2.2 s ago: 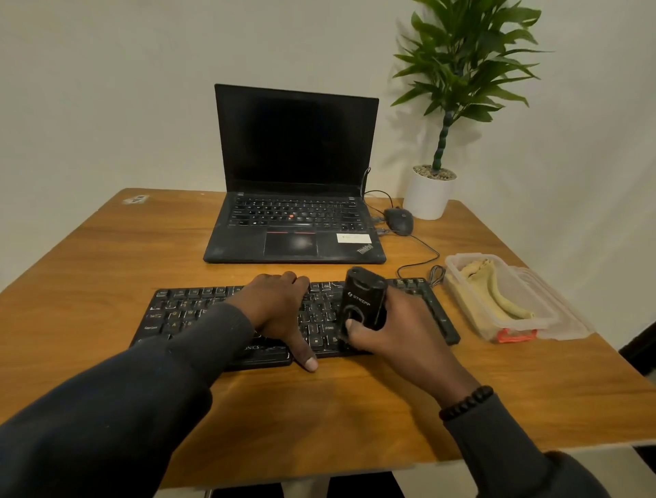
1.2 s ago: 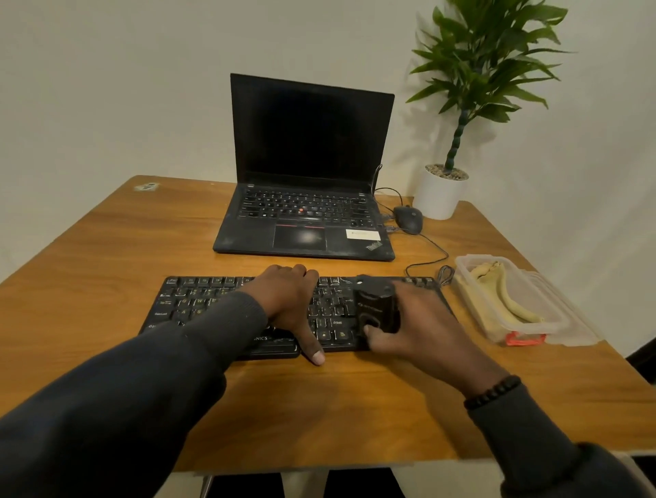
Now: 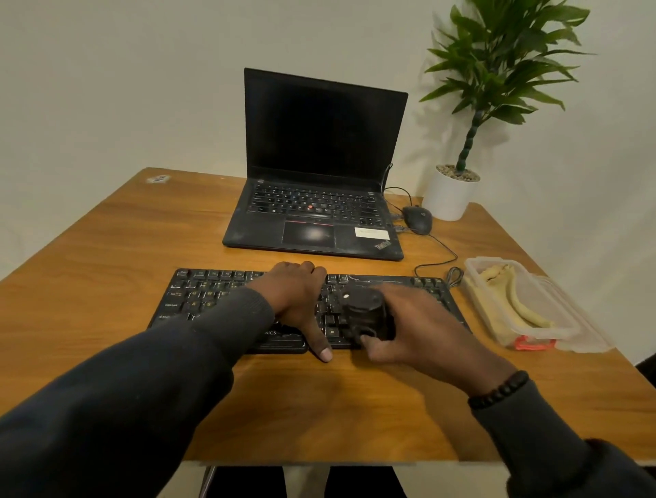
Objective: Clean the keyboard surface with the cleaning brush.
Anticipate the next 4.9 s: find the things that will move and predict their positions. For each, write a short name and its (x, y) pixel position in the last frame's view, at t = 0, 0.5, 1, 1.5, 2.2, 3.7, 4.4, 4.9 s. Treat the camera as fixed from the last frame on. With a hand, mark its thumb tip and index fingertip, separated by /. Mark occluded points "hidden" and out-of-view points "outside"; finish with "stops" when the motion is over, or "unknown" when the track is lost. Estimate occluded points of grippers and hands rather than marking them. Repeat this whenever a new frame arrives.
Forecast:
black cleaning brush: (364, 313) (365, 304) (348, 310) (375, 310) (392, 318) (371, 307) (336, 315) (346, 320)
black external keyboard: (312, 310) (312, 310) (313, 310) (312, 309) (323, 316) (327, 315) stops
left hand: (327, 355)/(324, 278) (327, 356)/(324, 278) (326, 355)/(326, 278) (325, 357)/(323, 277) (323, 368)/(319, 260) (286, 371)/(286, 271) stops
right hand: (352, 343)/(346, 302) (345, 326)/(346, 291) (332, 331)/(332, 291) (355, 331)/(360, 296) (369, 331)/(385, 312) (349, 329)/(359, 297) (316, 337)/(322, 299) (333, 349)/(331, 310)

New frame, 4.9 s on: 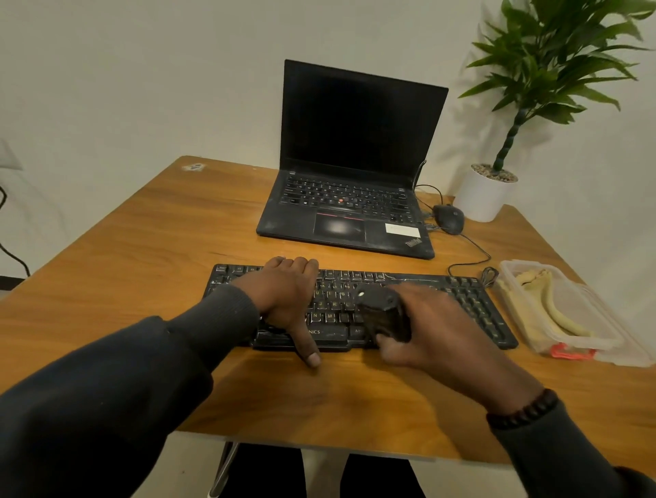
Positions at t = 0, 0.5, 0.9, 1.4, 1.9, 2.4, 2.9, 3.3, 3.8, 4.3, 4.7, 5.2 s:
black cleaning brush: (381, 313) (409, 306) (400, 312) (372, 307) (365, 303) (377, 313) (334, 321) (322, 311) (320, 294) (348, 299) (299, 305) (290, 301)
left hand: (318, 359)/(318, 261) (318, 361)/(318, 263) (294, 358)/(278, 253) (260, 363)/(233, 262) (251, 352)/(233, 255) (256, 353)/(231, 256) (258, 354)/(232, 257) (259, 352)/(230, 256) (258, 351)/(232, 256) (258, 354)/(232, 258) (259, 353)/(231, 257) (216, 364)/(226, 258)
right hand: (367, 341)/(366, 302) (383, 325)/(396, 295) (378, 324)/(394, 315) (347, 324)/(363, 318) (339, 319)/(357, 307) (349, 326)/(366, 309) (310, 336)/(327, 318) (300, 325)/(318, 309) (294, 302)/(310, 296) (321, 307)/(339, 301) (275, 316)/(291, 305) (265, 315)/(282, 305)

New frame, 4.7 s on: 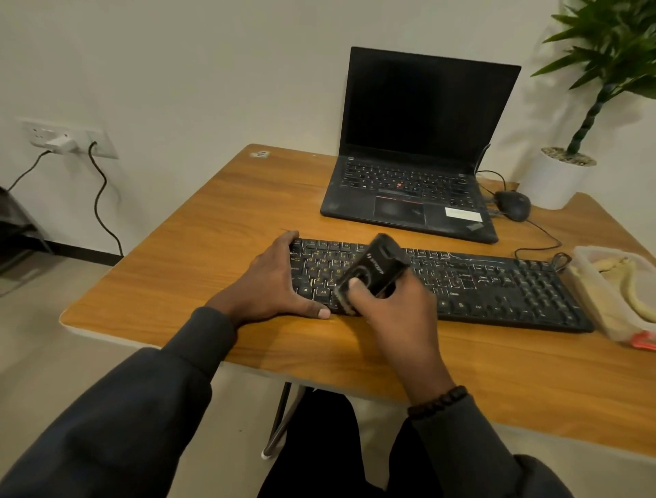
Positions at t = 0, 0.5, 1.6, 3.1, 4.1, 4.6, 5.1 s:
black cleaning brush: (372, 271) (365, 267) (347, 267) (305, 262) (310, 253) (326, 260) (326, 261)
left hand: (331, 315)/(303, 232) (293, 322)/(299, 231) (303, 316)/(298, 233) stops
right hand: (350, 281)/(365, 271) (340, 279)/(358, 269) (325, 287)/(333, 259) (291, 280)/(299, 257) (296, 274)/(301, 248) (314, 284)/(315, 250) (315, 284)/(316, 251)

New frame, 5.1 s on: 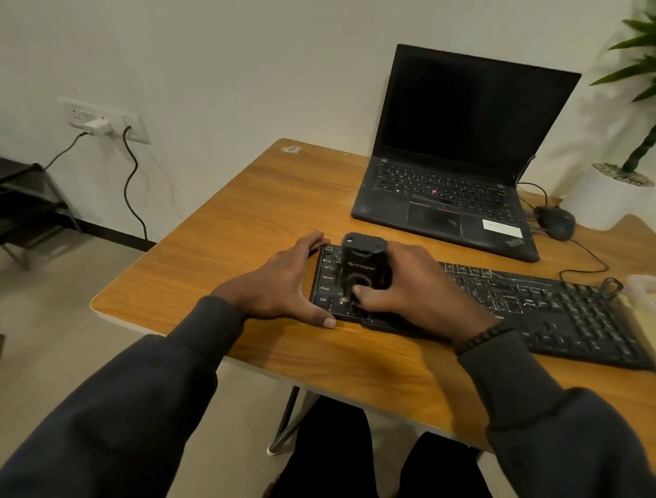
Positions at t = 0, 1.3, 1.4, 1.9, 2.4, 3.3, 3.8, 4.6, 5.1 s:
black cleaning brush: (362, 269) (385, 254) (375, 263) (427, 257) (441, 258) (422, 276) (445, 276) (460, 282) (465, 274)
left hand: (337, 324)/(330, 234) (334, 324)/(330, 230) (335, 324)/(331, 229) (361, 327)/(360, 234) (376, 330)/(385, 238) (375, 334)/(389, 252) (373, 334)/(389, 246) (373, 336)/(387, 234) (372, 335)/(388, 233)
right hand: (349, 293)/(352, 258) (367, 269)/(377, 244) (358, 286)/(365, 257) (413, 259)/(410, 254) (431, 260)/(430, 251) (408, 300)/(409, 254) (432, 300)/(431, 257) (446, 303)/(446, 261) (447, 294)/(455, 260)

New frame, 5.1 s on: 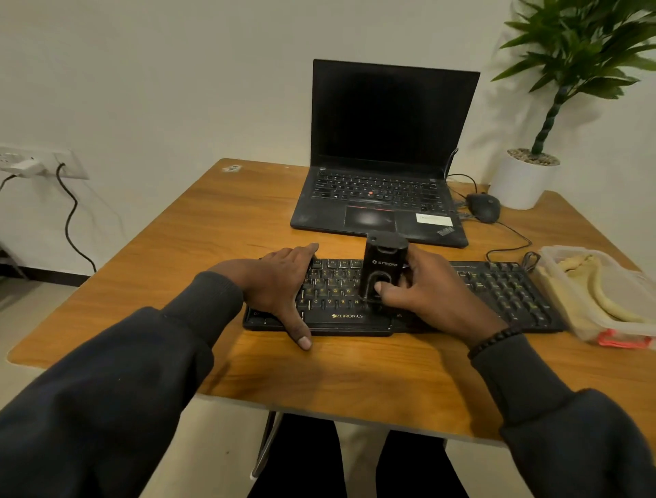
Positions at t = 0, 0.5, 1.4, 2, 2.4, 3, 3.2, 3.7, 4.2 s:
black cleaning brush: (382, 269) (386, 278) (445, 253) (416, 264) (443, 266) (417, 271) (441, 277) (459, 274) (438, 281)
left hand: (310, 341)/(320, 239) (310, 341)/(320, 240) (362, 341)/(362, 247) (381, 344)/(377, 246) (379, 343)/(376, 243) (377, 344)/(378, 257) stops
right hand: (370, 291)/(371, 257) (375, 298)/(373, 259) (443, 249)/(422, 257) (402, 281)/(408, 251) (423, 289)/(430, 259) (404, 293)/(410, 253) (428, 302)/(430, 266) (446, 294)/(452, 263) (433, 305)/(426, 270)

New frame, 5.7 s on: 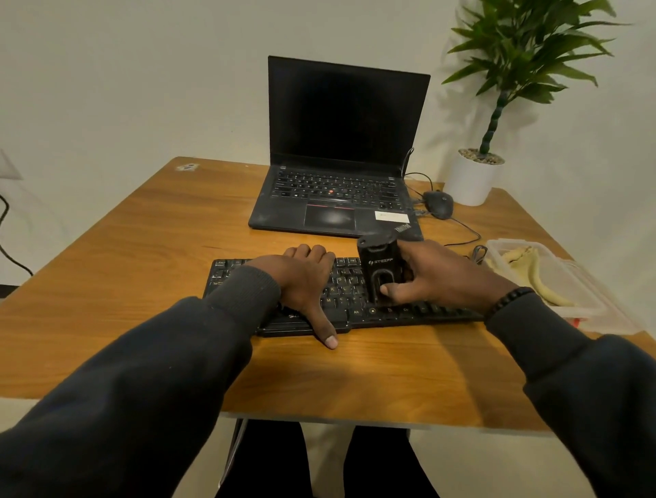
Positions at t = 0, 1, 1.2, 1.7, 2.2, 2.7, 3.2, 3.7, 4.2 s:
black cleaning brush: (380, 269) (389, 269) (404, 260) (447, 256) (422, 261) (414, 252) (401, 245) (411, 245) (388, 255)
left hand: (331, 343)/(335, 256) (331, 343)/(335, 256) (331, 343)/(335, 257) (349, 336)/(345, 245) (367, 336)/(356, 250) stops
right hand: (378, 290)/(373, 259) (383, 292)/(381, 263) (394, 280)/(394, 251) (430, 271)/(442, 249) (410, 274)/(416, 247) (395, 264)/(407, 244) (392, 265)/(395, 242) (400, 259)/(402, 232) (380, 271)/(377, 242)

